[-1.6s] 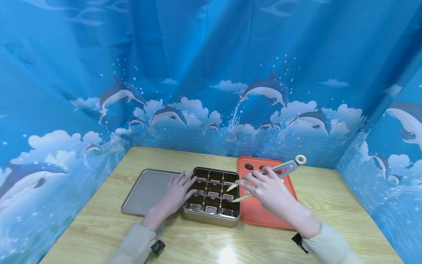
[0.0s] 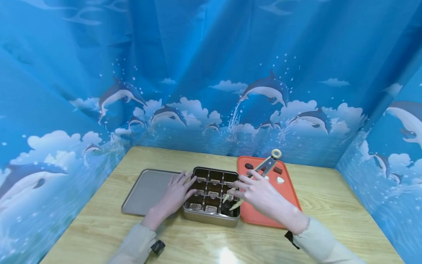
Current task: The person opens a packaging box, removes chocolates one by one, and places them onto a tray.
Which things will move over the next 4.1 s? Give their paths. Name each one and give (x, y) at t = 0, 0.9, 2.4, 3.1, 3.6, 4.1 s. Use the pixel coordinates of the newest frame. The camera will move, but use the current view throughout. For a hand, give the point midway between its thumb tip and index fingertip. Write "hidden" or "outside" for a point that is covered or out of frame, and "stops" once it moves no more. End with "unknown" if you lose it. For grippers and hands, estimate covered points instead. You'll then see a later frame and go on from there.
cream and steel tongs: (254, 177) (286, 182) (322, 185) (309, 193) (313, 188) hidden
dark heart-shaped chocolate: (226, 206) (246, 188) (281, 195) stops
right hand: (237, 193) (267, 184) (297, 187) (287, 186) (303, 177) unknown

